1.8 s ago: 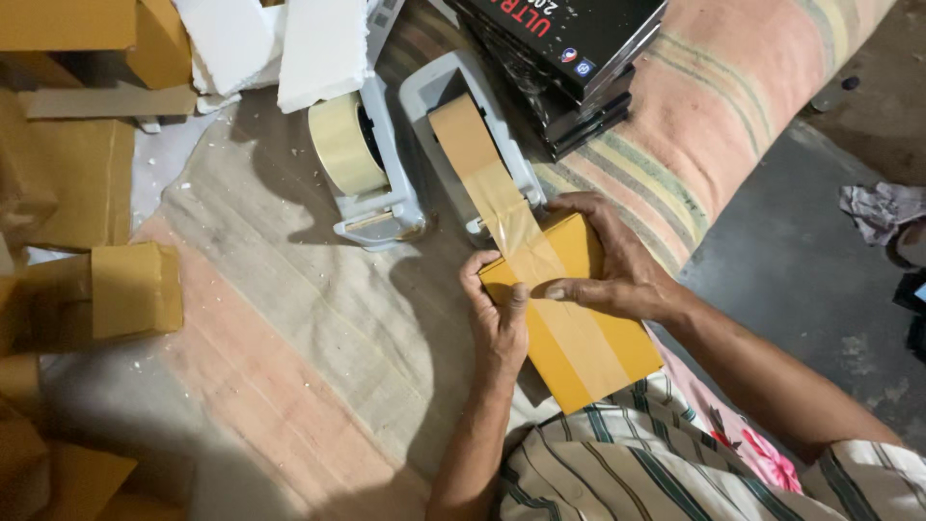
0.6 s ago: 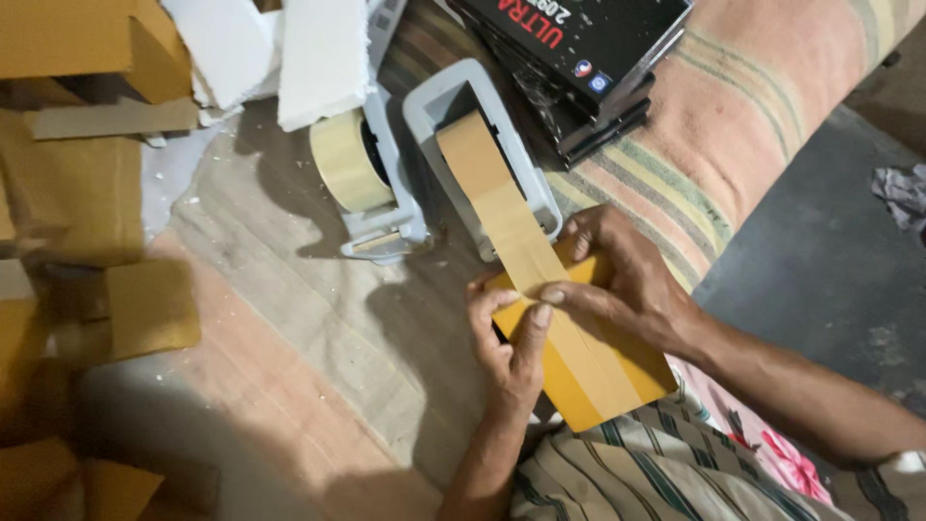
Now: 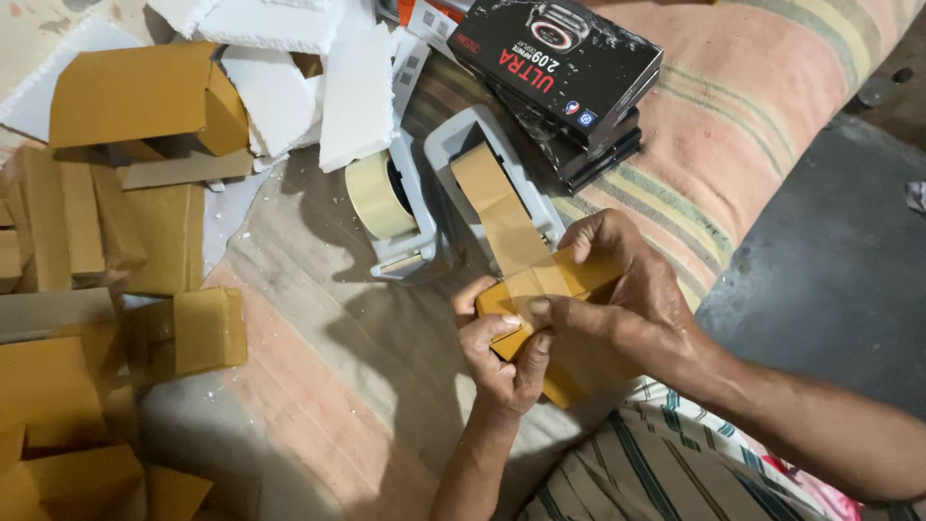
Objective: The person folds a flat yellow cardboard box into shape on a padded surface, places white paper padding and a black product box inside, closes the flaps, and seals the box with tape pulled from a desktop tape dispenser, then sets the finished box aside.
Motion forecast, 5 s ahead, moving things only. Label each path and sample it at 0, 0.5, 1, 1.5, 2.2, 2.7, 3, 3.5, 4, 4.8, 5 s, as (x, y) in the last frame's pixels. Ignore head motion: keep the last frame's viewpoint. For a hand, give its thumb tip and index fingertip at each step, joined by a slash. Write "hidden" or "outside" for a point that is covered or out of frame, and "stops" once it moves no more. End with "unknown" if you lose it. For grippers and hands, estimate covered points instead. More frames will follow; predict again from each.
yellow cardboard box: (560, 316) (558, 313) (564, 318) (566, 319) (560, 316) (560, 316) (586, 352) (600, 367) (600, 371) (588, 396) (582, 470)
left hand: (548, 335)/(503, 314) (559, 348)/(526, 323) (576, 335)/(516, 286) (562, 330)/(453, 262) (574, 358)/(554, 332) (542, 340)/(528, 305) (481, 344)/(523, 307) (518, 275)/(531, 271) (537, 261)/(546, 265) (531, 321)/(541, 318) (511, 424)/(515, 404)
right hand: (548, 304)/(583, 260) (556, 309)/(585, 247) (592, 268)/(596, 221) (563, 259)/(555, 202) (581, 253)/(573, 262) (579, 268)/(576, 259) (570, 343)/(574, 286) (578, 349)/(587, 289) (576, 351)/(590, 283) (595, 424)/(588, 349) (602, 513)/(580, 409)

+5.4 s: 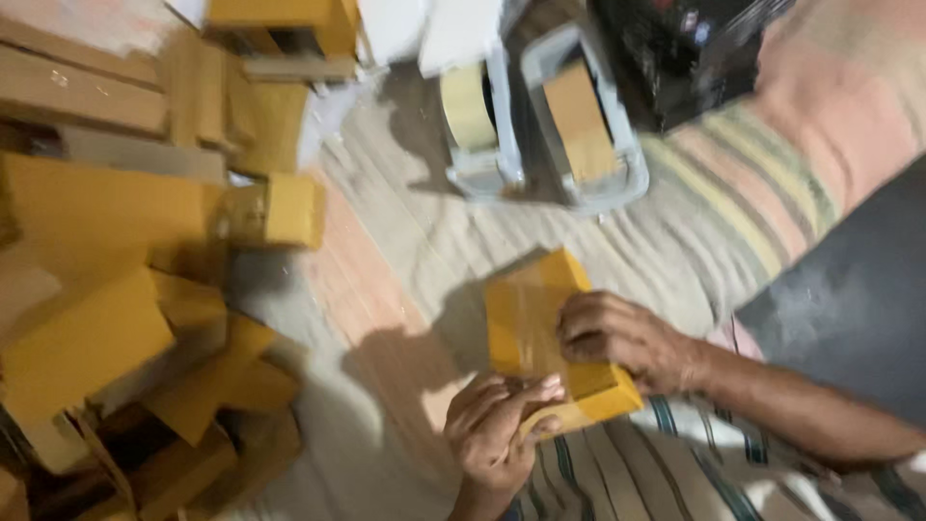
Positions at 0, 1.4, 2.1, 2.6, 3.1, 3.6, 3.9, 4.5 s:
yellow cardboard box: (553, 340) (566, 358) (565, 348) (540, 346) (496, 337) (531, 318) (534, 314) (514, 339)
left hand: (564, 405)/(551, 374) (551, 382)/(498, 344) (618, 430)/(579, 366) (483, 446)/(484, 405) (424, 375)/(445, 345) (383, 406)/(398, 331) (383, 404)/(405, 331) (416, 362)/(446, 310)
right hand: (590, 393)/(569, 348) (609, 398)/(604, 383) (606, 384)/(600, 365) (566, 380)/(559, 369) (522, 314)/(519, 259) (452, 404)/(443, 323) (435, 400)/(407, 341) (530, 291)/(526, 244)

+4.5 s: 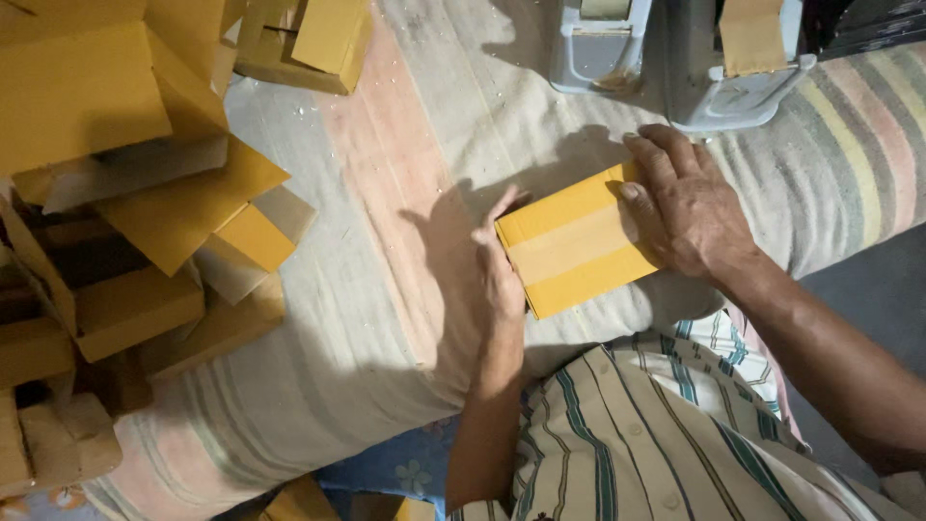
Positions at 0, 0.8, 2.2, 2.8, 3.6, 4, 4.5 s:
yellow cardboard box: (583, 242) (602, 235) (588, 278) (590, 278) (588, 271) (567, 221) (572, 223)
left hand: (466, 239)/(505, 195) (460, 224)/(489, 202) (513, 234)/(505, 202) (527, 240)/(513, 204) (515, 232)/(504, 209) (446, 197)/(456, 170) (449, 213)/(471, 202)
right hand: (622, 191)/(633, 136) (510, 256)/(515, 198) (538, 279)/(545, 194) (576, 209)/(600, 165) (608, 280)/(622, 196) (696, 170)/(685, 130) (658, 336)/(664, 271)

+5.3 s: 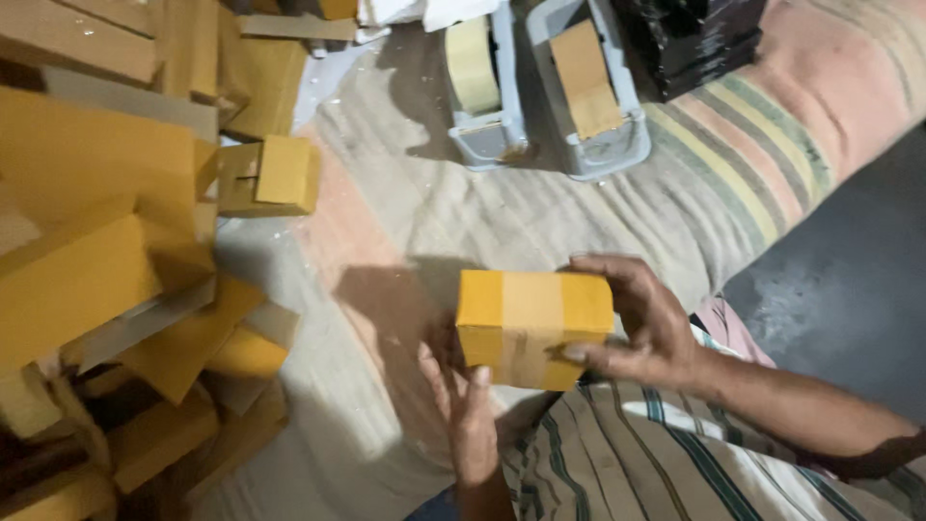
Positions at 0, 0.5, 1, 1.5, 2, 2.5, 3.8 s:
yellow cardboard box: (532, 323) (559, 384) (586, 407) (595, 418) (600, 421) (590, 395) (527, 339)
left hand: (481, 372)/(444, 336) (504, 350)/(464, 311) (536, 372)/(508, 349) (549, 380)/(522, 351) (558, 379)/(538, 350) (545, 364)/(499, 310) (461, 327)/(428, 303)
right hand: (576, 353)/(580, 265) (560, 321)/(540, 271) (588, 352)/(572, 313) (590, 363)/(574, 314) (595, 378)/(567, 344) (586, 346)/(559, 298) (587, 293)/(553, 241)

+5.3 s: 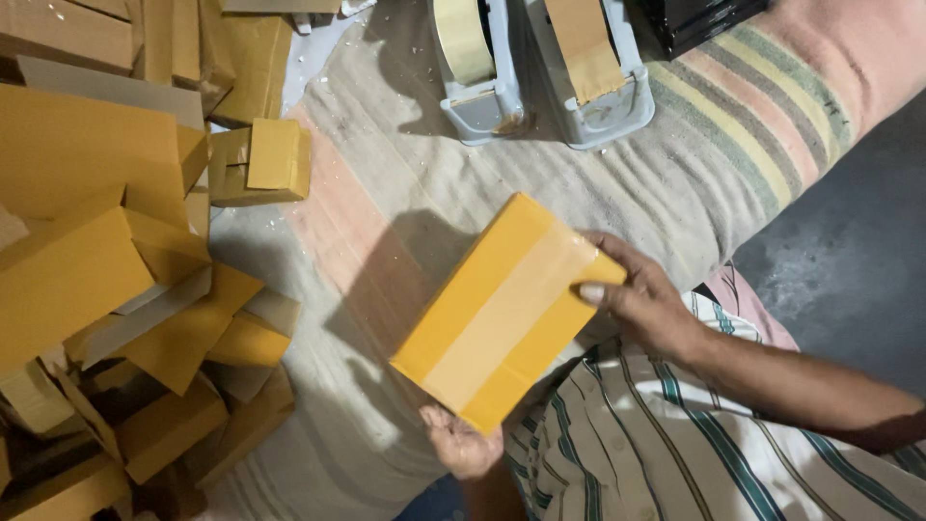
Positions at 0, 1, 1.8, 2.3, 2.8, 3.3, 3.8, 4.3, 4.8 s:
yellow cardboard box: (506, 313) (556, 291) (543, 281) stops
short strip of brown tape: hidden hidden hidden hidden hidden (613, 140) (609, 141) (623, 151) (503, 220)
left hand: (427, 412)/(443, 385) (542, 293)/(504, 258) (483, 224)/(450, 217) (533, 192)/(554, 179) (604, 164)/(615, 114) (556, 122)/(601, 113) (618, 99)/(614, 104) (626, 121)/(615, 136) (491, 228)/(483, 203)
right hand: (584, 292)/(563, 244) (581, 294)/(550, 208) (537, 233)/(549, 164) (628, 63)/(646, 10) (601, 47)/outside (628, 142)/(653, 110) (621, 149)/(628, 164) (631, 164)/(629, 171) (546, 216)/(536, 215)

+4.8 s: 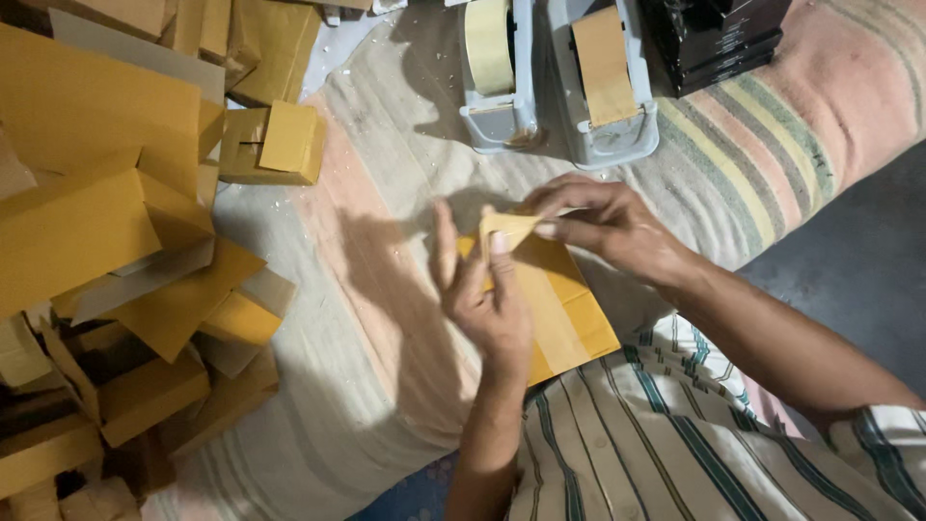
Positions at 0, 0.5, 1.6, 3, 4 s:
yellow cardboard box: (543, 304) (543, 304) (539, 289) (514, 263) (495, 273)
short strip of brown tape: (508, 230) (489, 218) (489, 216) (496, 241) (499, 265)
left hand: (497, 237)/(492, 212) (471, 235)/(459, 216) (475, 240)/(417, 243) (491, 268)/(470, 250) (463, 273)/(410, 254)
right hand: (548, 232)/(538, 230) (515, 206)/(501, 148) (552, 200)/(562, 148) (501, 262)/(521, 226) (493, 261)/(520, 205)

